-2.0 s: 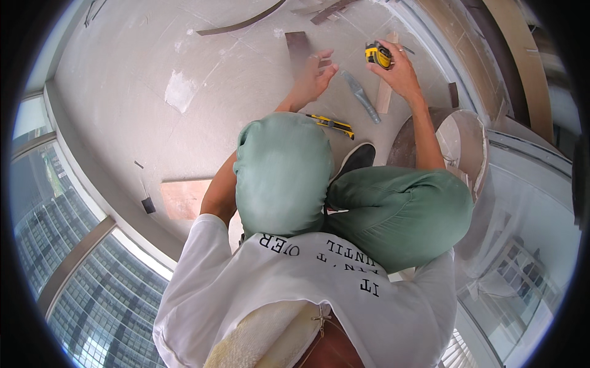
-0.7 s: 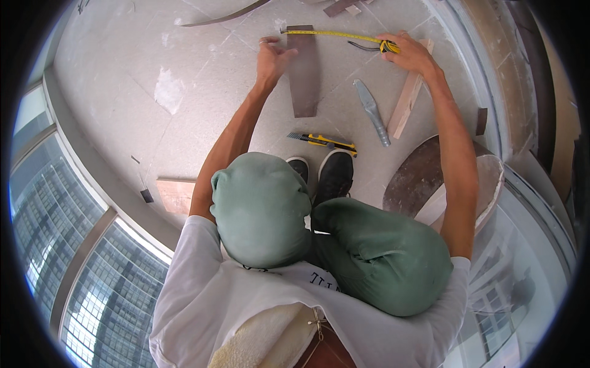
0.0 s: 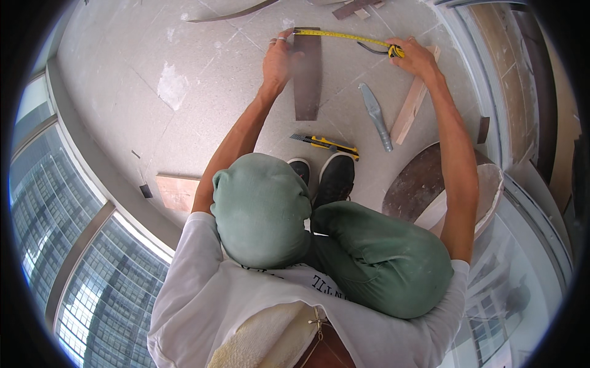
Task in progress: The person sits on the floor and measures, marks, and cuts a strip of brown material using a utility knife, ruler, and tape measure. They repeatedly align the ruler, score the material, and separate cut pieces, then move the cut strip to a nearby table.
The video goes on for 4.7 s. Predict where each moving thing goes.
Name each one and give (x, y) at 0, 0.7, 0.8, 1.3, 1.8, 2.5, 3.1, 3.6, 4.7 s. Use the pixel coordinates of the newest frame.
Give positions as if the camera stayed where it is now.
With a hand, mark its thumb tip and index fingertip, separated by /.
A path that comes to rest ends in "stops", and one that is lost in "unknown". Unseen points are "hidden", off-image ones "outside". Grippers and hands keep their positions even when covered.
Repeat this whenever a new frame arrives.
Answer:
yellow and black tape measure: (395, 52) (350, 44) (338, 43) (337, 41) (329, 45) (329, 45) (329, 45) (329, 45) hidden
right hand: (394, 59)/(389, 40) (348, 54)/(348, 26) (336, 52)/(338, 24) (334, 48)/(339, 23) unknown

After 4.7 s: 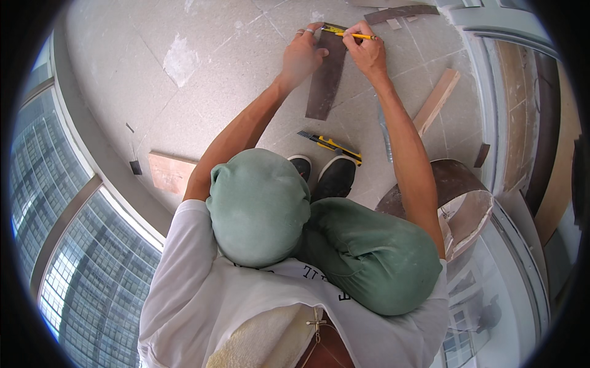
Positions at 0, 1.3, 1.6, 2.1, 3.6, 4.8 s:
yellow and black tape measure: hidden (359, 50) (362, 50) (361, 96) (371, 135) (375, 130)
yellow pencil: (357, 36) (362, 42) (364, 42) (358, 84) (373, 119) (376, 114)
left hand: (326, 52)/(321, 25) (324, 55)/(318, 28) (325, 54)/(314, 28) (336, 79)/(336, 54) (302, 94)/(302, 92) (314, 100)/(311, 97)
right hand: (346, 34)/(350, 34) (352, 48)/(360, 32) (352, 50)/(358, 31) (343, 96)/(358, 70) (365, 130)/(367, 117) (369, 119)/(372, 115)

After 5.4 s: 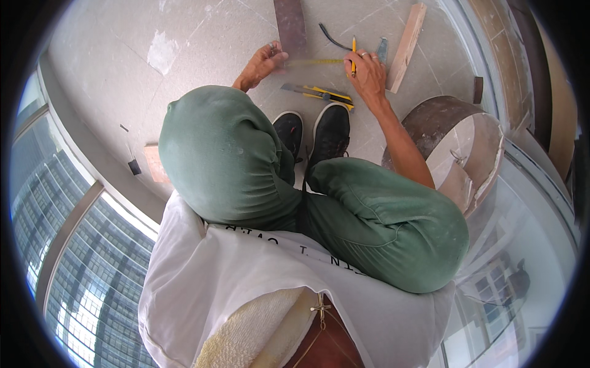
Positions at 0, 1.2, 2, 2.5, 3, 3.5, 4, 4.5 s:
yellow and black tape measure: (355, 66) (333, 62) (343, 61) stops
yellow pencil: (354, 56) (335, 52) (334, 69) (328, 71) (327, 69) (326, 68) (329, 68) (348, 54)
right hand: (348, 62)/(351, 59) (325, 61)/(329, 53) (332, 67)/(328, 69) (324, 69)/(324, 70) (322, 70)/(324, 74) (323, 67)/(324, 68) (325, 67)/(323, 68) (339, 68)/(343, 46)

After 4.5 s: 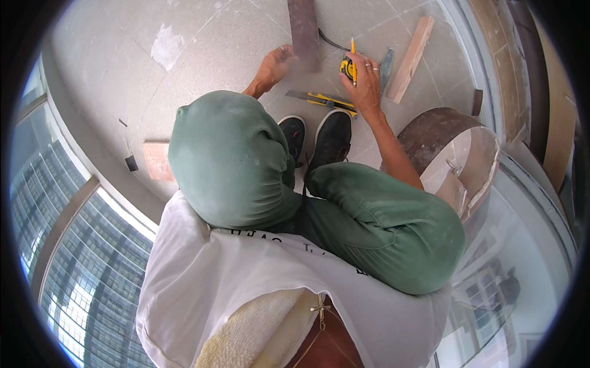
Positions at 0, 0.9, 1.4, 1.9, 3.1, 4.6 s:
yellow and black tape measure: (349, 68) (368, 61) stops
yellow pencil: (353, 62) (511, 85) hidden hidden hidden hidden
short dark brown laminate strip: (303, 30) (311, 22) stops
wooden straightedge with one white face: (411, 59) (411, 59) (411, 59) (411, 59) (321, 27) (295, 35)
left hand: (296, 59)/(293, 60) (302, 49)/(298, 49) (298, 40)/(295, 41) (304, 31)/(306, 15) (295, 37)/(297, 16) (298, 3)/outside
right hand: (343, 75)/(349, 54) (503, 76)/(503, 64) unknown

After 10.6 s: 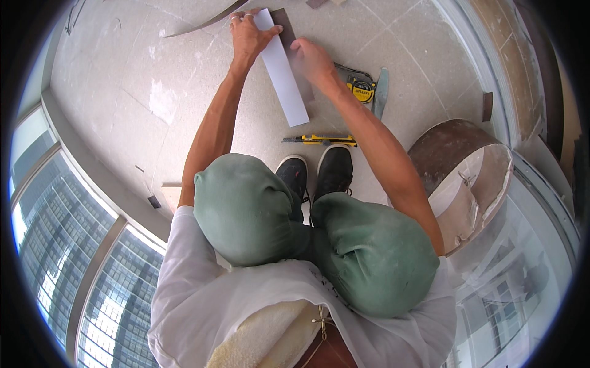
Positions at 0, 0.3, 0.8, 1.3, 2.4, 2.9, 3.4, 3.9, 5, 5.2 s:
wooden straightedge with one white face: (280, 69) (279, 72) (279, 72) (279, 72) (279, 72) (279, 72) (279, 72) (279, 72) (275, 69) (256, 76)
grey metal scoring knife: (381, 96) (381, 96) (381, 96) (383, 103) (326, 89) (332, 80) stops
left hand: (282, 30)/(255, 9) (289, 68)/(271, 33) (288, 90)/(280, 49) (282, 82)/(280, 44) (274, 81)/(273, 37) (264, 69)/(285, 39) (258, 67)/(284, 51) (255, 67)/(282, 51) (282, 54)/(247, 26) (260, 62)/(230, 38)
right hand: (295, 60)/(295, 48) (296, 60)/(294, 47) (340, 70)/(348, 54) (377, 103)/(394, 95) (323, 102)/(337, 85) (314, 93)/(315, 86) (313, 91)/(312, 84) (311, 92)/(311, 86) (313, 95)/(312, 81) (312, 95)/(309, 78)

